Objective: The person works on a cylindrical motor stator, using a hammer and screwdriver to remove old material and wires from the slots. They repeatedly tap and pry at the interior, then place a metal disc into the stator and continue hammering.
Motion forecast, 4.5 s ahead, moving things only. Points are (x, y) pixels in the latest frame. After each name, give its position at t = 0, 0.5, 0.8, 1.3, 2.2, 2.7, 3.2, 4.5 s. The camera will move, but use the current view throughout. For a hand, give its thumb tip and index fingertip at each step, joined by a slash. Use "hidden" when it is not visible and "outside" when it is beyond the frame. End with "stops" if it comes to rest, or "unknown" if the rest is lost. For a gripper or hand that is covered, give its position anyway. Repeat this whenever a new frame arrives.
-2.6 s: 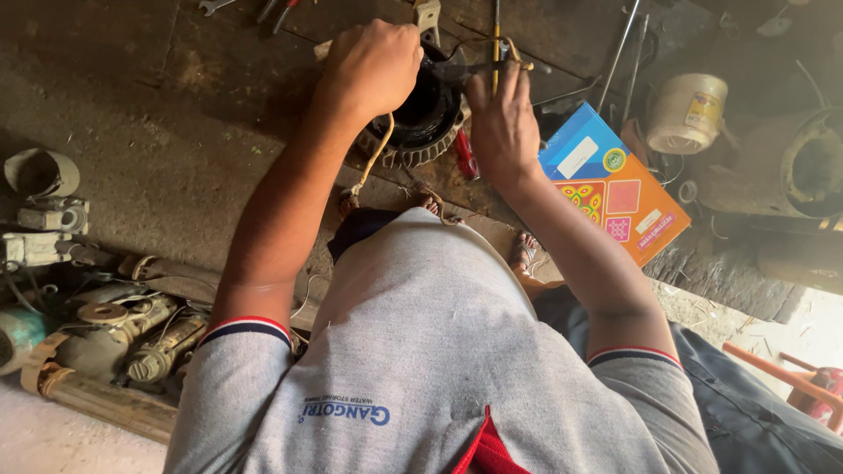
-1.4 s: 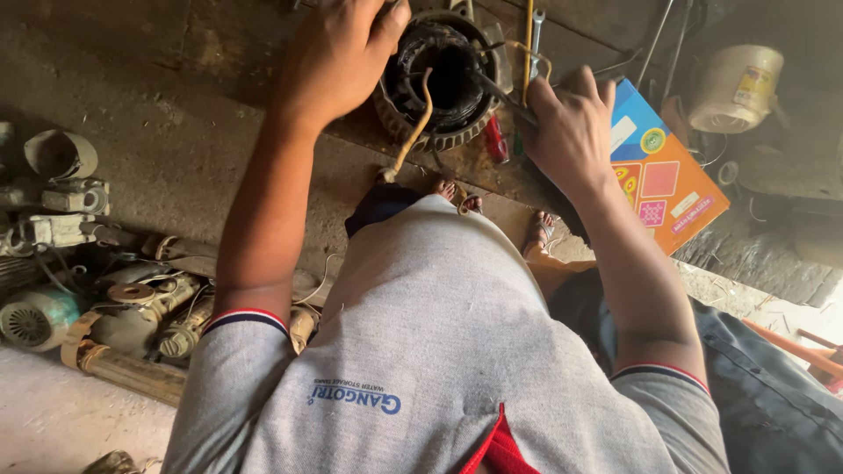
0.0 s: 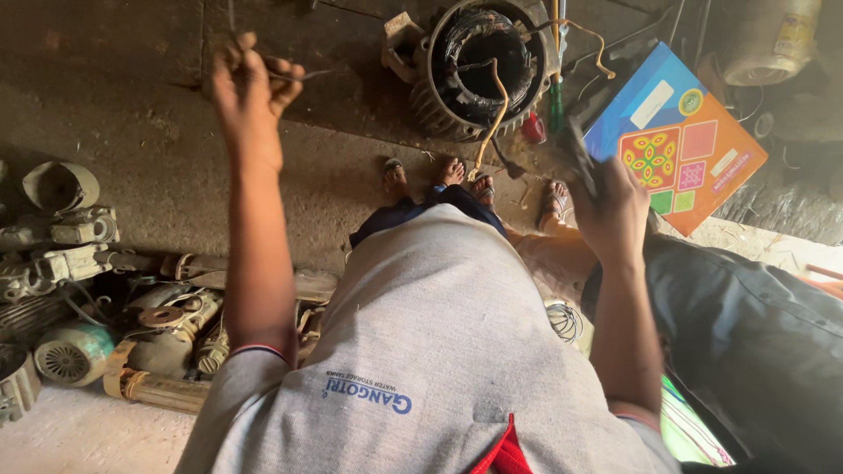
dark metal cutting snips: (580, 158) (636, 208) (627, 156) (601, 151) (595, 156) (600, 148) (600, 159) (580, 162)
long yellow-sleeved wire: (501, 113) (501, 113) (501, 113) hidden hidden hidden (492, 37) outside
left hand: (254, 54)/(262, 48) outside (432, 74)/(434, 32) (550, 75)/(529, 60) (548, 66)/(510, 77) (521, 70)/(506, 56) (500, 82)/(503, 83) (485, 85)/(465, 97)
right hand: (569, 174)/(590, 177) (623, 216)/(643, 189) (603, 186)/(637, 155) (584, 179)/(598, 180) (582, 178)/(594, 178) (591, 178)/(602, 170) (592, 183)/(604, 173) (572, 186)/(583, 181)

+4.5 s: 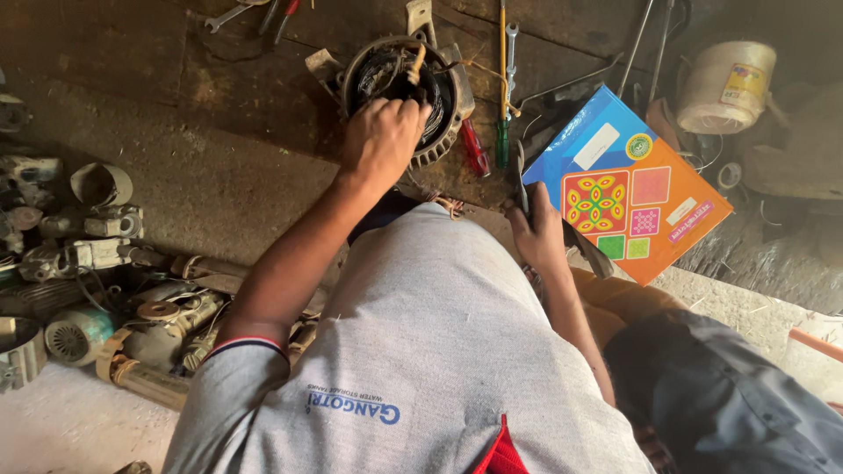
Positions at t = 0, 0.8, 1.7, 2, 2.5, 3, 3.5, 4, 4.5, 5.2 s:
dark metal cutting snips: (520, 182) (519, 176) (449, 104) (434, 118) (486, 150) (517, 156) (421, 35) (399, 43) (377, 60) (550, 176)
wire piece with short tan sleeve: (416, 63) (416, 63) (416, 63) (416, 63) (416, 63) (279, 27) outside (317, 1) (282, 12) (204, 90)
left hand: (425, 106)/(408, 116) (327, 73)/(333, 78) (389, 101)/(384, 111) (385, 104)/(381, 116) (346, 87)/(357, 104) (255, 26)/(294, 63) outside outside outside/(272, 1) (210, 99)/(196, 74)
right hand: (512, 204)/(523, 200) (509, 194)/(521, 203) (453, 137)/(453, 121) (446, 145)/(455, 118) (480, 168)/(496, 175) (500, 172)/(512, 183) (414, 80)/(421, 63) (400, 71)/(406, 60) (387, 74)/(405, 51) (539, 185)/(539, 201)

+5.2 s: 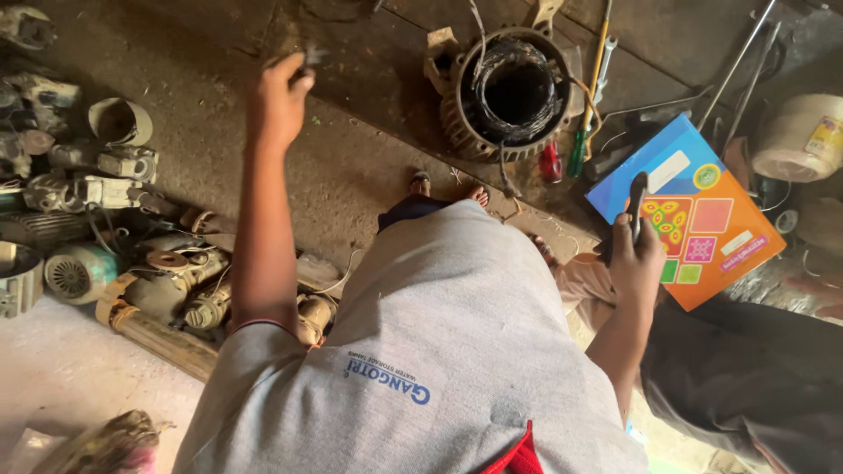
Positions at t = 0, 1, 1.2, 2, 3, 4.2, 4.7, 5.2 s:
dark metal cutting snips: (636, 204) (596, 232) (591, 233) (552, 135) (492, 79) (605, 98) (571, 58) (586, 102)
wire piece with short tan sleeve: (306, 63) (280, 26) hidden hidden hidden hidden hidden hidden
left hand: (306, 72)/(298, 46) (273, 12)/(266, 6) outside (467, 59)/(470, 64) (447, 73)/(452, 75) unknown
right hand: (622, 211)/(617, 227) (583, 239)/(577, 248) (578, 241)/(572, 250) (543, 167)/(561, 159) (519, 102)/(527, 84) (571, 133)/(594, 129) (558, 87)/(589, 80) (584, 123)/(596, 132)

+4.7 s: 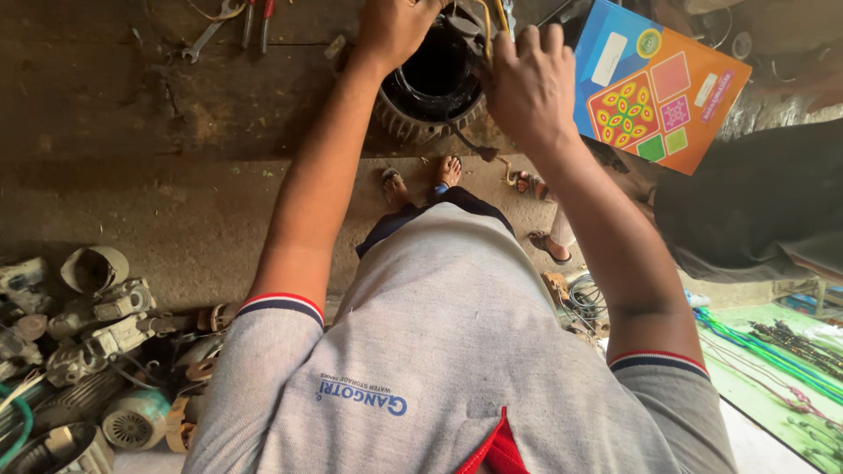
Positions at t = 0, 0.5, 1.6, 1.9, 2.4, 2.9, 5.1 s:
dark metal cutting snips: (477, 37) (510, 79) (510, 112) (503, 152) (498, 171) (514, 203) (474, 179)
bent yellow lead wire bunch: hidden hidden (469, 108) (469, 114) (435, 118) (155, 120) hidden
right hand: (478, 70)/(505, 48) (519, 95)/(535, 96) (501, 151)/(492, 122) (514, 146)/(519, 114) (499, 176)/(503, 167) (528, 195)/(531, 192) (509, 191)/(513, 182)

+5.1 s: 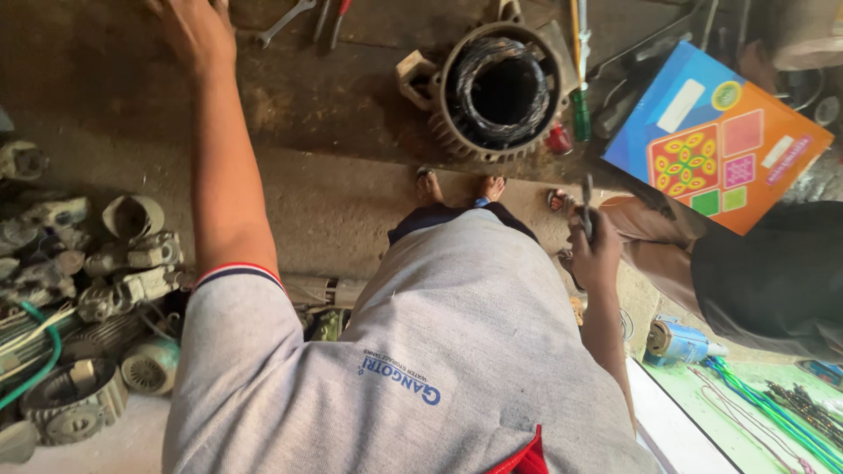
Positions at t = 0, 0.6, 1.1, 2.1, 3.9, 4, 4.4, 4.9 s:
dark metal cutting snips: (586, 208) (643, 156) (635, 79) (641, 100) stops
left hand: outside (320, 47)/(306, 20) (424, 152)/(418, 137) (529, 134)/(513, 124) unknown
right hand: (575, 218)/(578, 209) (612, 190)/(628, 160) (605, 132)/(633, 89) (633, 180)/(631, 164) (606, 183)/(610, 160) (600, 181)/(609, 155) (589, 179)/(592, 157) (596, 174)/(602, 165)

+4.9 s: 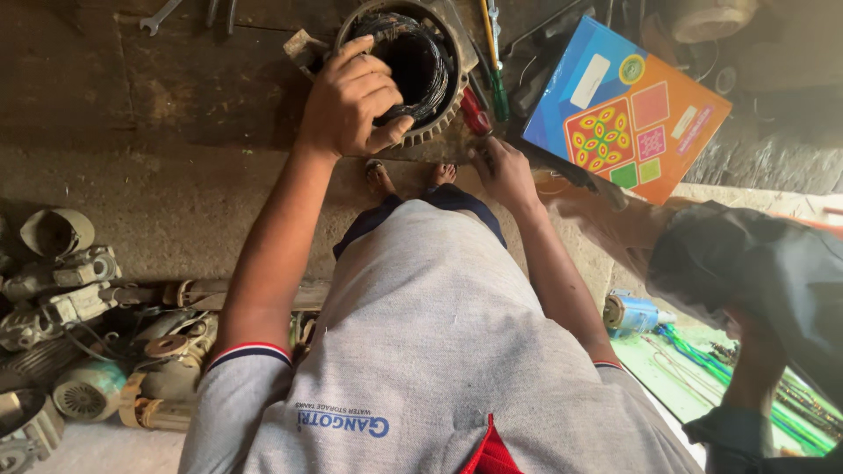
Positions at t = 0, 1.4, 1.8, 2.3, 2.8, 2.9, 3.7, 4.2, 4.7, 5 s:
dark metal cutting snips: (479, 72) (479, 72) (479, 72) (466, 15) (502, 2) outside (469, 7) stops
cylindrical motor stator: (399, 68) (399, 68) (399, 68) (399, 68) (387, 61) (387, 61) (367, 72) (377, 72) (370, 83) (370, 83)
green-handled screwdriver with yellow shaft: (493, 53) (493, 53) (493, 53) (490, 12) outside outside (496, 47) stops
left hand: (416, 118)/(395, 99) (393, 90)/(379, 103) (396, 90)/(383, 100) (393, 82)/(384, 93) (394, 95)/(380, 91) (399, 112)/(378, 91) (410, 127)/(374, 115) (359, 83)/(336, 64) (305, 62)/(285, 41) (297, 67)/(285, 51)
right hand: (472, 151)/(478, 142) (476, 157)/(483, 154) (477, 148)/(483, 142) (465, 82)/(460, 39) (475, 50)/(493, 11) (475, 51)/(492, 12) (419, 90)/(431, 25) (464, 106)/(461, 80) (521, 95)/(534, 78) (558, 96)/(577, 62)

